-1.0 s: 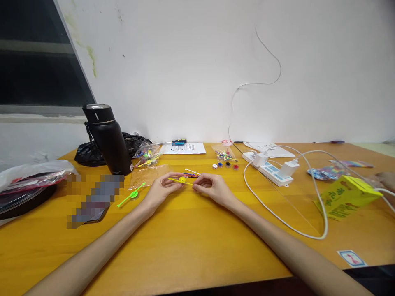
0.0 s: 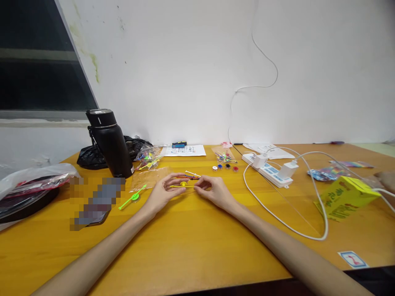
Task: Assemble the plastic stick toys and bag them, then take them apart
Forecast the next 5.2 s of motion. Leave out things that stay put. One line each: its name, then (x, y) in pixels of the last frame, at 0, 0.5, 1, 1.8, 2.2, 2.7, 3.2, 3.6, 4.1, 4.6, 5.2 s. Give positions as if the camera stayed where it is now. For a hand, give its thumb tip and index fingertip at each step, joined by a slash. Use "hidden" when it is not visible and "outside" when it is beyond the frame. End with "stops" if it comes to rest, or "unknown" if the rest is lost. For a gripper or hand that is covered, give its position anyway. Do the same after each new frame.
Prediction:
yellow plastic disc: (183, 184) (183, 185) (182, 185) (181, 185) (182, 185) (181, 185) (183, 185) (179, 181) (178, 182) (148, 200) hidden
yellow plastic stick: (183, 187) (182, 188) (181, 188) (180, 187) (181, 188) (181, 188) (182, 186) (178, 181) (178, 182) (148, 202) (139, 202)
left hand: (187, 189)/(187, 177) (188, 190)/(187, 181) (188, 189)/(189, 181) (187, 188)/(188, 181) (187, 188)/(188, 182) (187, 188)/(188, 184) (188, 188)/(189, 179) (182, 180)/(188, 174) (182, 180)/(184, 174) (155, 198)/(156, 190) (143, 204)/(147, 190)
right hand: (195, 188)/(196, 189) (195, 190)/(195, 191) (193, 192)/(194, 193) (193, 193)/(193, 194) (193, 193)/(192, 194) (192, 194)/(192, 195) (191, 199)/(191, 200) (193, 191)/(193, 197) (195, 188)/(195, 195) stops

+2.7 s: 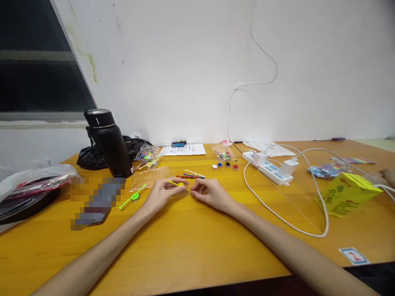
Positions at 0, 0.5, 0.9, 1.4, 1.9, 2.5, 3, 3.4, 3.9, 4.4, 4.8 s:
yellow plastic disc: (181, 184) (183, 184) (178, 180) (178, 181) (148, 199) hidden hidden hidden (136, 205) stops
yellow plastic stick: (180, 187) (182, 185) (178, 180) (178, 181) (148, 201) (139, 202) (137, 203) (136, 204) stops
black plastic disc: (228, 164) (228, 164) (228, 164) (228, 164) (228, 164) (228, 164) (223, 165) (219, 166) (214, 167) (194, 185) (196, 188)
left hand: (187, 187)/(188, 183) (187, 187)/(188, 178) (181, 179)/(187, 173) (181, 179)/(184, 173) (155, 198)/(155, 189) (143, 203)/(147, 189) unknown
right hand: (192, 192)/(192, 193) (190, 198)/(190, 198) (193, 190)/(193, 195) (195, 187)/(195, 194) (196, 186)/(196, 193) (196, 186)/(196, 193) (216, 168)/(215, 173) (229, 169)/(226, 165) (214, 170)/(211, 166) (206, 180)/(201, 176) (205, 180)/(205, 180)

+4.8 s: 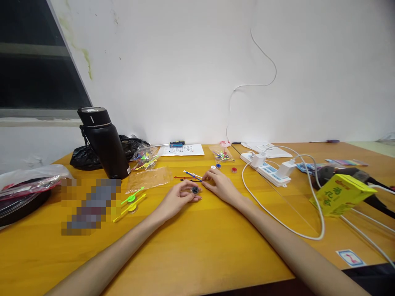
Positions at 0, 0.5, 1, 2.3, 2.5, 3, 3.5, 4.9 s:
black plastic disc: (195, 190) (195, 189) (185, 177) (187, 179) stops
black plastic stick: (194, 180) (197, 176) (201, 162) (186, 180) stops
left hand: (200, 193)/(198, 188) (200, 193)/(197, 187) (189, 180)/(188, 173) (191, 184)/(188, 175) (191, 184)/(188, 175) (190, 183)/(189, 175) (190, 182)/(190, 175) (190, 182)/(190, 179)
right hand: (204, 182)/(204, 181) (205, 176)/(206, 178) (207, 172)/(207, 173) (196, 187)/(198, 187) (196, 186)/(198, 187) (196, 185)/(199, 186) (195, 187)/(199, 188) (193, 196)/(195, 194)

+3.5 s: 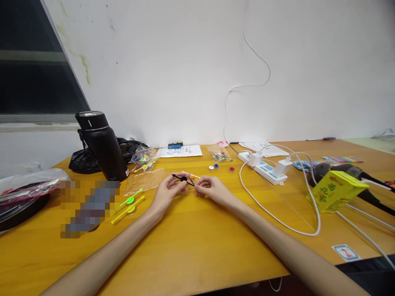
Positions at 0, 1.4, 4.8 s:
black plastic disc: (183, 179) (184, 182) (125, 197)
black plastic stick: (183, 181) (183, 183) (125, 195)
right hand: (193, 187)/(196, 188) (190, 196)/(192, 194) (215, 168)/(216, 166)

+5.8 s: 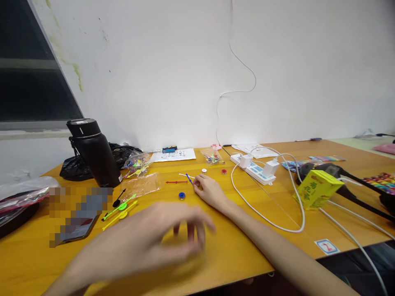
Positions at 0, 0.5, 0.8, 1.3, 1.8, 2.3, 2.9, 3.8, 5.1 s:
blue plastic disc: (182, 196) (182, 195) (182, 192) (177, 184) (177, 182) (179, 184) (178, 182) (178, 182) hidden
blue plastic stick: (190, 181) (189, 183) (192, 183) (186, 177) (177, 184) (177, 186) (176, 185) (177, 184) hidden
left hand: (187, 220)/(195, 213) (187, 198)/(185, 197) (188, 195)/(187, 192) (183, 189)/(181, 183) (181, 187)/(181, 179) stops
right hand: (195, 187)/(194, 186) (200, 184)/(200, 185) (202, 187)/(202, 189) (195, 180)/(197, 182) (188, 185)/(188, 185) (189, 184)/(187, 184) (190, 185)/(187, 185) (188, 187)/(185, 189) (186, 192)/(194, 200)

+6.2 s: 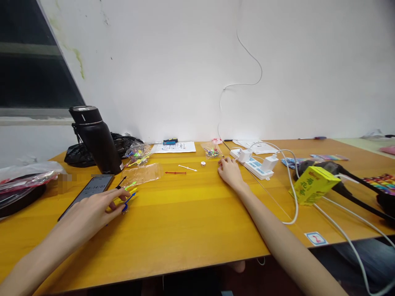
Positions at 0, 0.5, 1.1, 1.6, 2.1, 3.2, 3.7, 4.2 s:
red plastic disc: (207, 166) (191, 169) (179, 180) (181, 180) (177, 175) stops
red plastic stick: (175, 173) (175, 173) (175, 173) (176, 172) (185, 164) (175, 176) stops
left hand: (124, 205)/(128, 198) (171, 192)/(174, 180) (182, 181)/(182, 179) (184, 181)/(184, 178) (179, 175)/(179, 174) stops
right hand: (221, 166)/(218, 164) (191, 172)/(189, 170) (187, 179)/(184, 172) (187, 174)/(187, 176) (193, 166)/(198, 170) (182, 180)/(185, 179) (182, 180)/(184, 179) (180, 186)/(181, 186)

